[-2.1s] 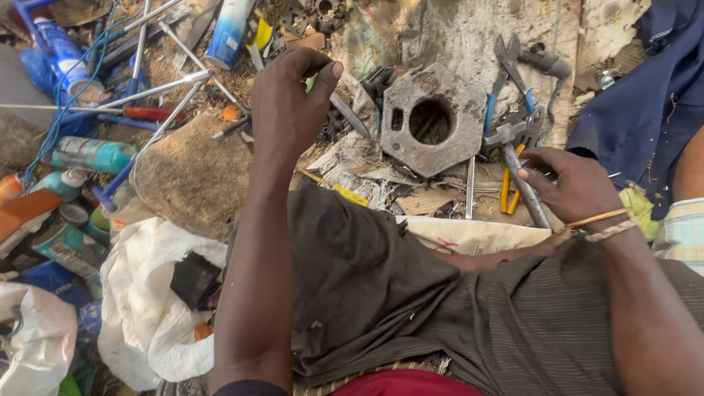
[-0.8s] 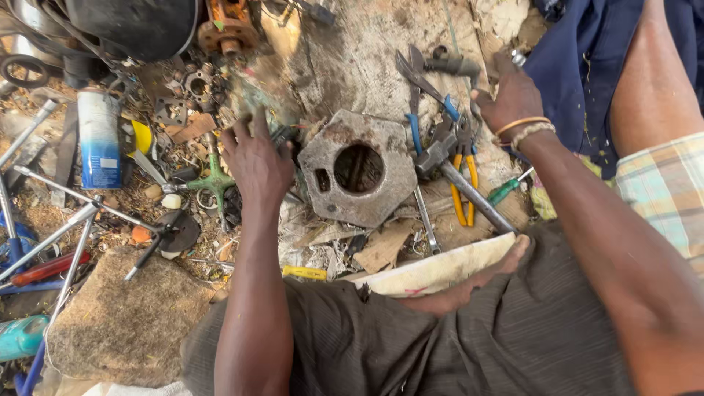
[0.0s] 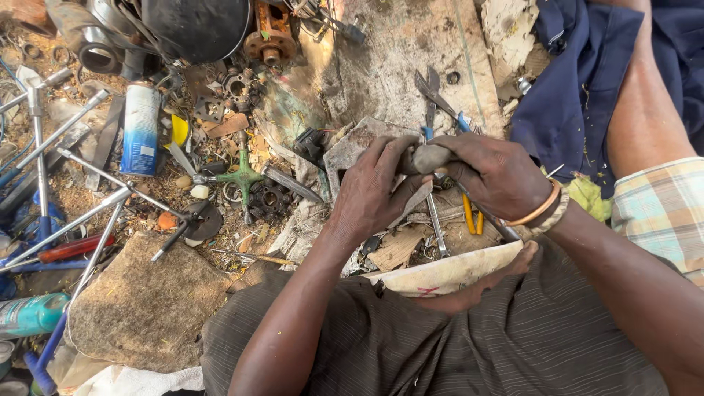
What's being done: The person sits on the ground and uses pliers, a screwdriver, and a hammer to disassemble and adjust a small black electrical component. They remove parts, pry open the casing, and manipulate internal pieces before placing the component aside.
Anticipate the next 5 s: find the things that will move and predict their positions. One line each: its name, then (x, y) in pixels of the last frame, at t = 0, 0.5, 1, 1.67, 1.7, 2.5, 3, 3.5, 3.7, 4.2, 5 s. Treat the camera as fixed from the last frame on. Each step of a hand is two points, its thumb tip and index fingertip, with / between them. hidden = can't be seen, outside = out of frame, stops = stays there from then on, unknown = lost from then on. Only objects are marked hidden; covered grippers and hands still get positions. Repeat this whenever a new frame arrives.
black switch with cable and green connector: (424, 160) (439, 183) (426, 204) (432, 200) (430, 198) (427, 180) (424, 179) (423, 187) (421, 195) (422, 186) (429, 203)
left hand: (435, 183)/(412, 129) (443, 230)/(437, 197) (435, 243)/(431, 221) (429, 228)/(418, 199) (426, 228)/(416, 201) (433, 191)/(413, 159) (424, 180)/(407, 159) (419, 177)/(412, 155) (414, 174)/(416, 157) (423, 191)/(430, 160) (408, 175)/(408, 167)
right hand: (444, 168)/(437, 139) (492, 161)/(460, 147) (431, 222)/(429, 186) (445, 169)/(440, 172) (444, 167)/(438, 170) (420, 214)/(425, 189) (420, 209)/(439, 183) (416, 215)/(427, 192) (417, 220)/(421, 221) (430, 195)/(421, 189) (441, 180)/(425, 231)

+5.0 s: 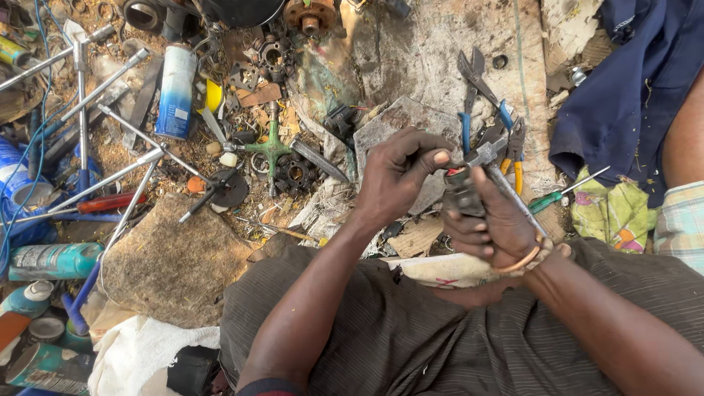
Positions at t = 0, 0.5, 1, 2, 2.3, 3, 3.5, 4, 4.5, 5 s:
black switch with cable and green connector: (462, 189) (452, 195) (449, 179) (415, 198) (410, 171) (371, 155) (374, 154) (365, 149) (360, 151) (356, 159)
green-handled screwdriver: (565, 191) (565, 191) (565, 191) (565, 191) (565, 191) (581, 187) (586, 141) (428, 239) (423, 231) (411, 243)
left hand: (444, 157)/(445, 148) (440, 153)/(442, 145) (452, 216)/(444, 171) (410, 209)/(411, 178) (397, 157)/(406, 171) (352, 122)/(363, 121) (353, 110)/(364, 116) (324, 114)/(337, 128) (322, 114)/(335, 130) (328, 108)/(335, 128)
right hand: (480, 165)/(455, 218) (465, 188)/(446, 226) (437, 211)/(423, 204) (445, 217)/(439, 198) (416, 222)/(421, 205) (522, 190)/(554, 194) (605, 162)/(593, 155) (455, 269)/(464, 245) (451, 266)/(452, 236) (445, 248)/(430, 267)

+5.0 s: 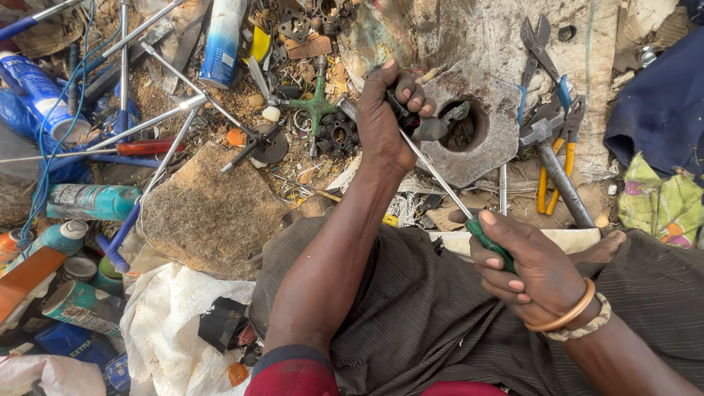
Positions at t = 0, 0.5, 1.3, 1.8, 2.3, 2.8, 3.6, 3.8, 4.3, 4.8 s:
black switch with cable and green connector: (410, 118) (403, 110) (407, 138) (422, 126) (426, 125) (426, 125) (426, 125) (434, 127) (446, 115) (439, 134)
green-handled screwdriver: (462, 209) (468, 197) (528, 155) (528, 116) (538, 102) (540, 108) (538, 131) (567, 133) (467, 138) (441, 251)
left hand: (388, 59)/(393, 81) (367, 69)/(384, 84) (374, 127)/(395, 114) (374, 110)/(413, 99) (377, 111)/(416, 102) (376, 110)/(414, 99) (379, 111)/(412, 101) (387, 103)/(421, 101) (405, 88)/(417, 94) (398, 87)/(410, 97)
right hand: (495, 218)/(477, 236) (482, 204)/(463, 212) (554, 146)/(604, 103) (501, 129)/(538, 92) (488, 117)/(542, 70) (483, 108)/(507, 88) (478, 129)/(511, 82) (516, 106)/(510, 97) (449, 134)/(453, 124) (452, 238)/(439, 211)

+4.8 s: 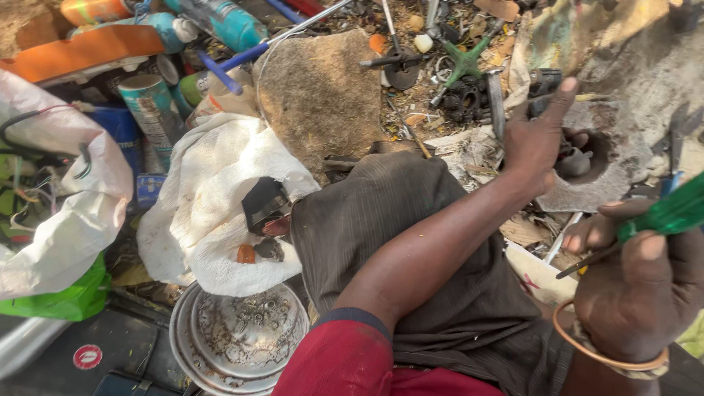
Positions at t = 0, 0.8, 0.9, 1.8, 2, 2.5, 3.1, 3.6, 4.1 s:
black switch with cable and green connector: (565, 152) (550, 136) (550, 137) (547, 141) (554, 144) (546, 135) (585, 160) (588, 193) (579, 202)
green-handled screwdriver: (632, 233) (585, 244) (573, 238) (569, 237) (578, 247) (588, 223) (548, 256) (546, 272) (529, 278)
left hand: (569, 86)/(558, 104) (558, 78)/(555, 100) (553, 77)/(553, 100) (540, 82)/(544, 102) (561, 80)/(560, 100) (543, 79)/(544, 88) (610, 125)/(598, 134) (616, 174)/(600, 181) (609, 181)/(590, 186)
right hand: (621, 232)/(604, 206) (570, 293)/(599, 256) (571, 272)/(590, 245) (568, 270)/(581, 246) (606, 267)/(579, 259) (577, 246)/(602, 218) (560, 250)/(539, 242) (545, 269)/(537, 260) (527, 271)/(532, 268)

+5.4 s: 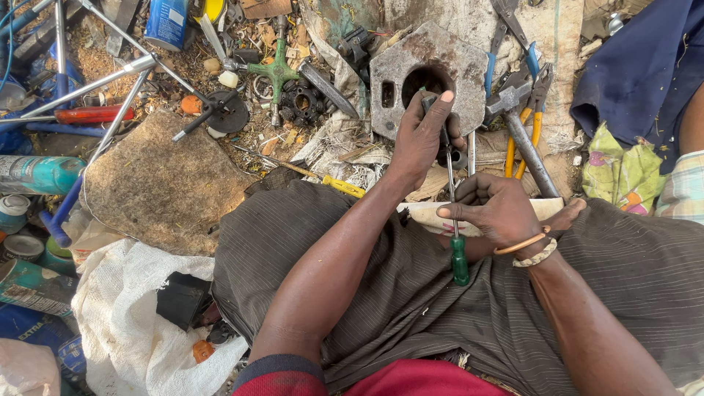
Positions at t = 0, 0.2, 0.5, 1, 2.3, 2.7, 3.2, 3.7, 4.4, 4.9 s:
black switch with cable and green connector: (445, 134) (444, 135) (442, 137) (443, 136) (439, 132) (440, 130) (435, 133) (454, 136) (556, 128) (537, 129)
green-handled screwdriver: (454, 217) (455, 221) (457, 222) (457, 220) (480, 169) (476, 161) (465, 164) (497, 171) (558, 186) (535, 191)
left hand: (448, 99)/(446, 107) (446, 98)/(445, 108) (445, 97)/(442, 108) (444, 99)/(443, 108) (437, 98)/(440, 108) (435, 100)/(436, 108) (423, 97)/(422, 104) (424, 92)/(461, 96) (437, 106)/(435, 129) (436, 126)/(428, 132)
right hand: (448, 210)/(457, 201) (446, 213)/(443, 210) (447, 213)/(442, 212) (448, 213)/(453, 207) (456, 156)/(465, 146) (457, 151)/(464, 145) (444, 153)/(455, 149) (452, 151)/(473, 126) (590, 134)/(567, 114) (578, 124)/(555, 122)

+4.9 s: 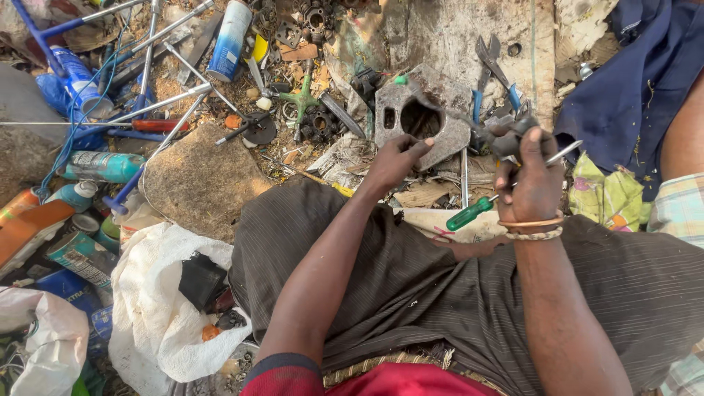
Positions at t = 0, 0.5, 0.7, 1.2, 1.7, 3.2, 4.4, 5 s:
black switch with cable and green connector: (506, 136) (441, 156) (438, 153) (437, 153) (441, 147) (416, 146) (422, 145) (426, 144)
green-handled screwdriver: (508, 189) (485, 195) (471, 203) (467, 196) (476, 194) (493, 163) (482, 169) hidden
left hand: (430, 142)/(425, 149) (422, 133)/(418, 150) (417, 134)/(417, 153) (413, 142)/(419, 153) (438, 158)/(426, 153) (407, 136)/(416, 140) (415, 138)/(421, 134) (418, 135)/(424, 137)
right hand: (536, 131)/(521, 132) (462, 165)/(458, 144) (448, 168)/(457, 146) (447, 162)/(454, 147) (454, 156)/(464, 142) (449, 170)/(454, 162) (458, 162)/(462, 150) (477, 153)/(482, 144)

